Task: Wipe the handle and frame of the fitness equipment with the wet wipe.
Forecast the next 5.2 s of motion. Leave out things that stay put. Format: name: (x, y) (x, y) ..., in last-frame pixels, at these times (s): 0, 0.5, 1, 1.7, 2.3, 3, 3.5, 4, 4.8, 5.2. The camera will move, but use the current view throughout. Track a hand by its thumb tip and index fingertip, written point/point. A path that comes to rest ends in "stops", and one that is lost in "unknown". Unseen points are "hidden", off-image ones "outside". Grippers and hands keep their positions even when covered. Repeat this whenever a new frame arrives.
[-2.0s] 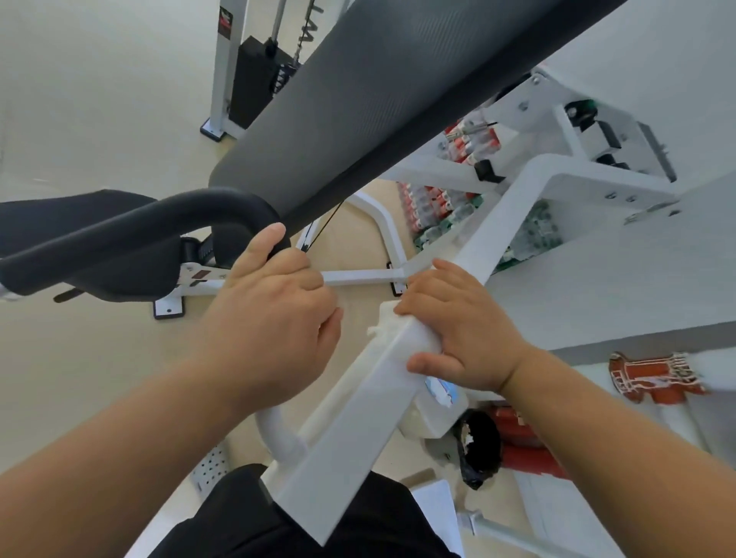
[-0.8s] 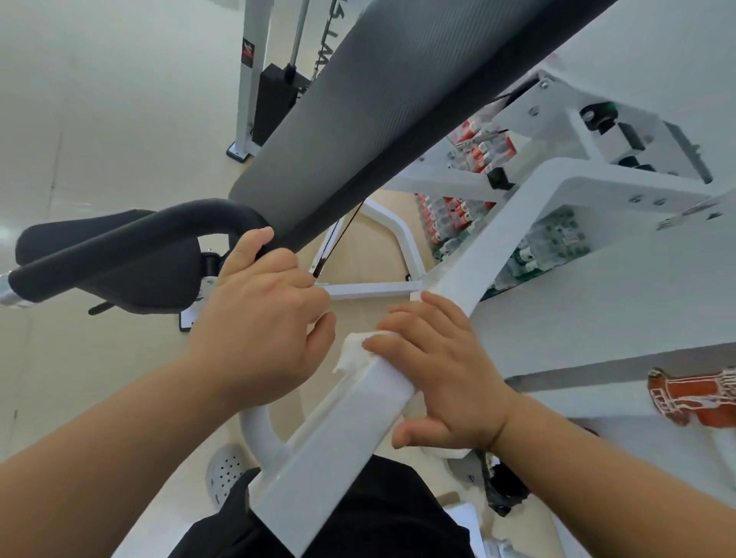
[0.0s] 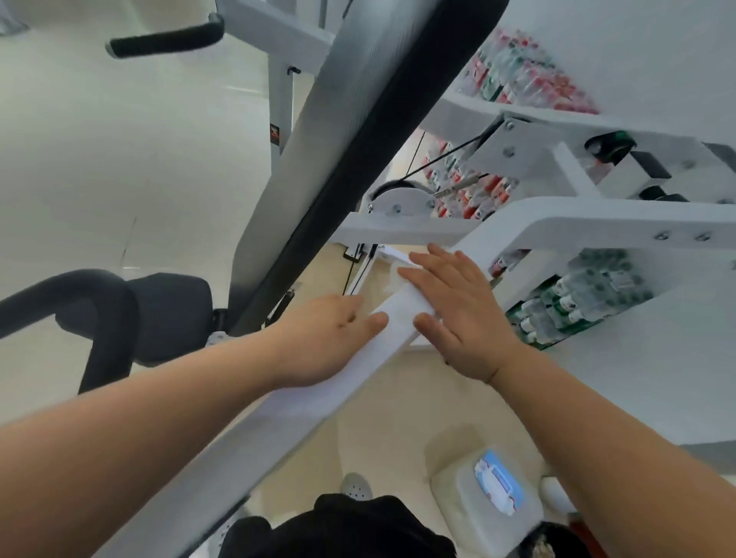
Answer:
white wet wipe: (405, 274) (435, 251) (428, 265) (485, 215) (549, 190) (543, 196) (608, 191) (601, 198) (652, 211) (618, 224)
left hand: (382, 314)/(363, 329) (414, 264)/(391, 273) (423, 273)/(407, 254) (449, 238)/(437, 215) (485, 220)/(462, 200) (533, 206)/(511, 185) (573, 193)/(544, 177) (577, 183)/(561, 173) (588, 176)/(575, 171) (597, 171)/(591, 175)
right hand: (409, 306)/(399, 270) (450, 307)/(430, 254) (437, 316)/(426, 263) (487, 246)/(479, 217) (529, 220)/(530, 195) (542, 233)/(549, 202) (605, 203)/(617, 188) (607, 212)/(606, 195) (610, 232)/(652, 214) (564, 226)/(595, 224)

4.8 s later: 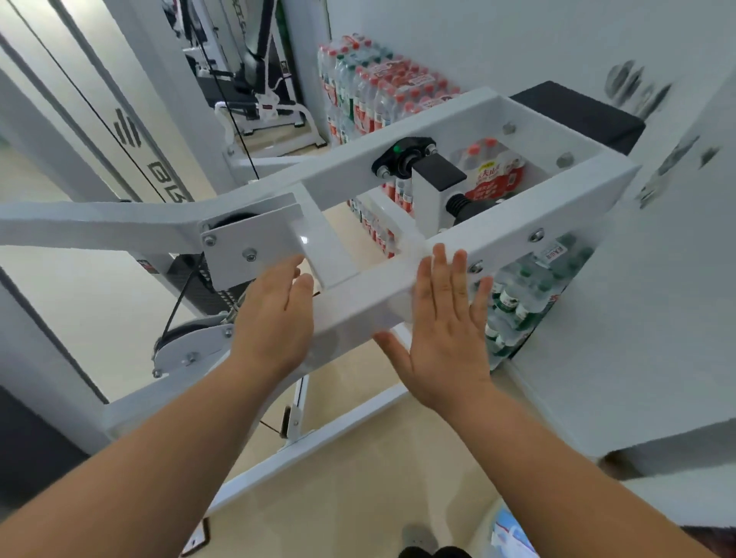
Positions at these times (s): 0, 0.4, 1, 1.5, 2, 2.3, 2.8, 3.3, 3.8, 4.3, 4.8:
white wet wipe: (423, 262) (377, 309) (379, 319) (363, 320) (402, 306) (412, 304) (462, 286) (472, 288) (515, 270) (533, 243) (526, 189)
left hand: (302, 272)/(308, 255) (291, 275)/(316, 261) (316, 290)/(331, 276) (321, 289)/(329, 275) (322, 288)/(331, 278) (327, 290)/(333, 278) (311, 272)/(332, 264) (326, 280)/(345, 264) (423, 248)/(430, 224) (422, 226)/(432, 214) (403, 215)/(410, 195)
right hand: (378, 321)/(432, 259) (280, 372)/(355, 317) (385, 315)/(398, 305) (380, 317)/(377, 316) (365, 331)/(394, 307) (368, 332)/(397, 305) (390, 288)/(445, 281) (407, 276)/(453, 276) (474, 253)/(503, 264) (474, 234)/(514, 234) (461, 234)/(480, 200)

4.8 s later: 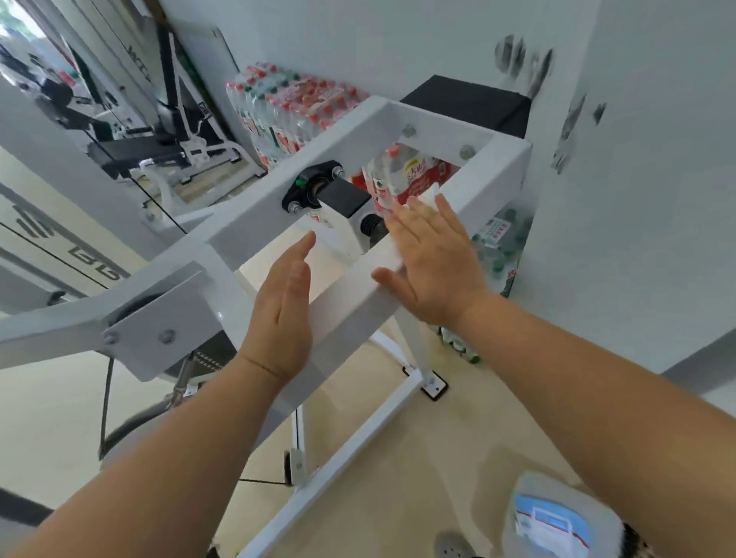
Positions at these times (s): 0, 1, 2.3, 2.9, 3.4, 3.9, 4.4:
white wet wipe: (425, 200) (440, 177) (538, 128) (522, 166) (551, 172) (545, 187) (545, 182)
left hand: (299, 265)/(310, 236) (352, 242)/(355, 234) (484, 153)/(467, 150) (524, 132)/(488, 121) (516, 119)/(489, 127) (503, 110)/(502, 127) (509, 135)/(505, 157)
right hand: (369, 265)/(390, 218) (396, 263)/(430, 200) (499, 167)/(526, 137) (533, 159)/(511, 158) (507, 178)/(524, 175) (490, 196)/(515, 187) (486, 191)/(512, 183)

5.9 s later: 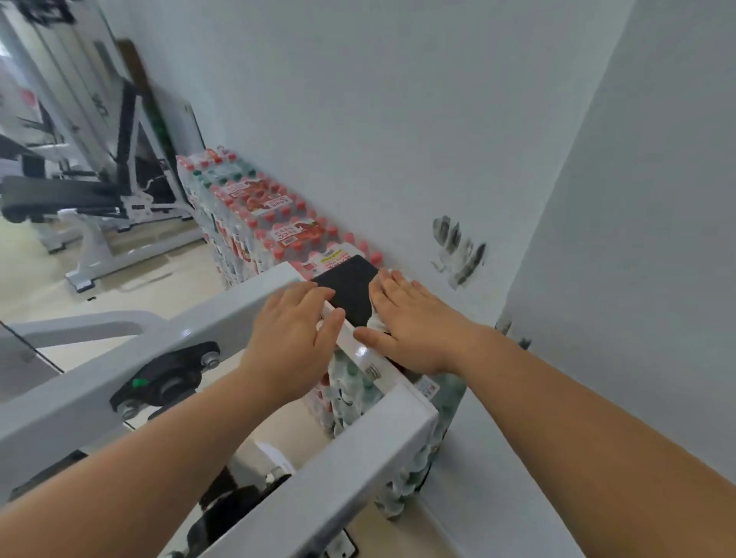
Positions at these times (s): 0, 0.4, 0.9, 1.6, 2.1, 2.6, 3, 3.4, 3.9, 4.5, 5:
white wet wipe: (378, 316) (381, 286) (351, 278) (364, 302) (374, 280) (363, 285) (408, 303) (452, 330) (458, 332) (464, 335) (435, 286)
left hand: (334, 306)/(331, 288) (310, 302)/(290, 268) (300, 317)/(291, 265) (291, 308)/(293, 263) (287, 309)/(291, 266) (287, 311)/(291, 268) (355, 295)/(331, 252) (410, 317)/(413, 297) (406, 313)/(411, 302) (406, 305)/(413, 299) (380, 290)/(382, 283)
right hand: (356, 329)/(373, 278) (364, 353)/(356, 294) (328, 342)/(329, 286) (344, 325)/(353, 273) (349, 331)/(349, 279) (333, 352)/(335, 290) (398, 339)/(382, 296) (443, 396)/(427, 338) unknown

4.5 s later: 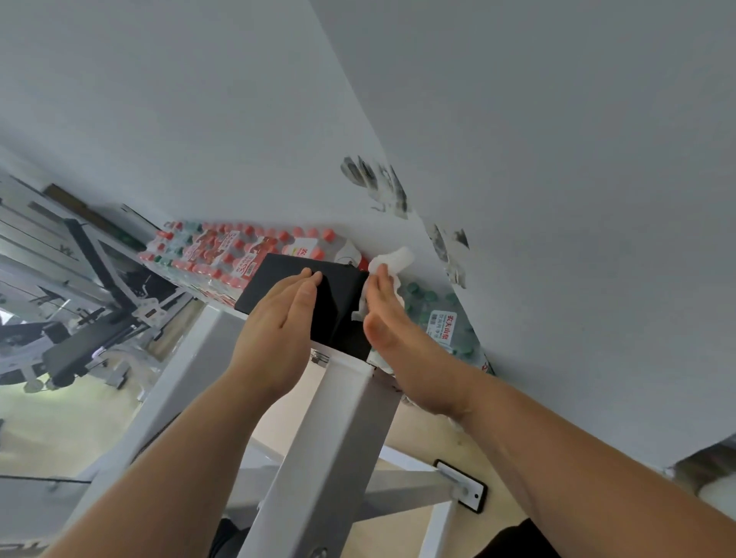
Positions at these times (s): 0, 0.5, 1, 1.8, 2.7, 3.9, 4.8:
white wet wipe: (385, 272) (323, 245) (291, 245) (278, 248) (258, 281) (252, 325) (265, 354)
left hand: (304, 281)/(321, 267) (278, 281)/(287, 270) (277, 300)/(270, 282) (268, 304)/(268, 281) (201, 376)/(182, 362) (200, 390)/(178, 363) (201, 391)/(179, 365)
right hand: (358, 304)/(372, 273) (305, 290)/(306, 258) (283, 307)/(270, 265) (294, 312)/(277, 267) (257, 319)/(225, 308) (283, 400)/(259, 351) (266, 449)/(303, 383)

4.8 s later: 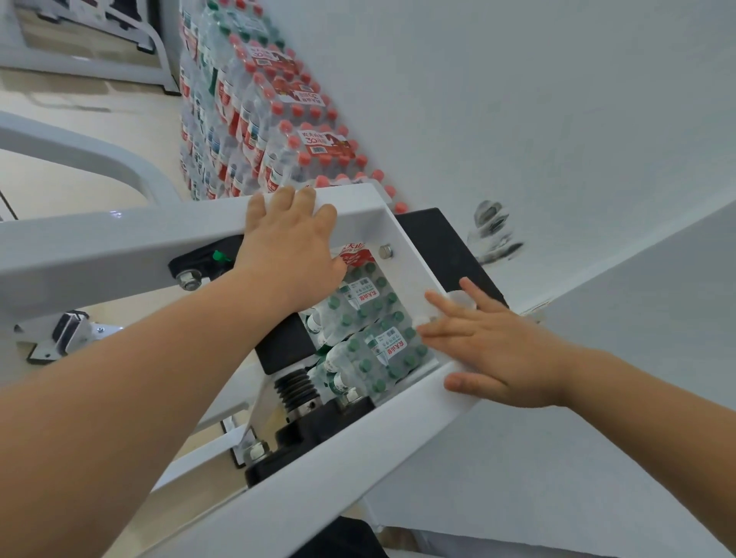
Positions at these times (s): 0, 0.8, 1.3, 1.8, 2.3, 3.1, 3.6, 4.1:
white wet wipe: (457, 304) (389, 273) (339, 295) (263, 328) (242, 342) (281, 190) (253, 168) outside
left hand: (342, 254)/(326, 208) (345, 256)/(324, 208) (336, 245)/(323, 206) (181, 203)/(195, 180) (142, 263)/(141, 200) (103, 300)/(96, 231) (86, 299)/(78, 261) outside
right hand: (440, 373)/(417, 331) (409, 303)/(383, 275) (406, 305)/(382, 266) (246, 347)/(244, 271) (241, 406)/(247, 293) (253, 220)/(295, 165) (220, 233)/(244, 166) outside

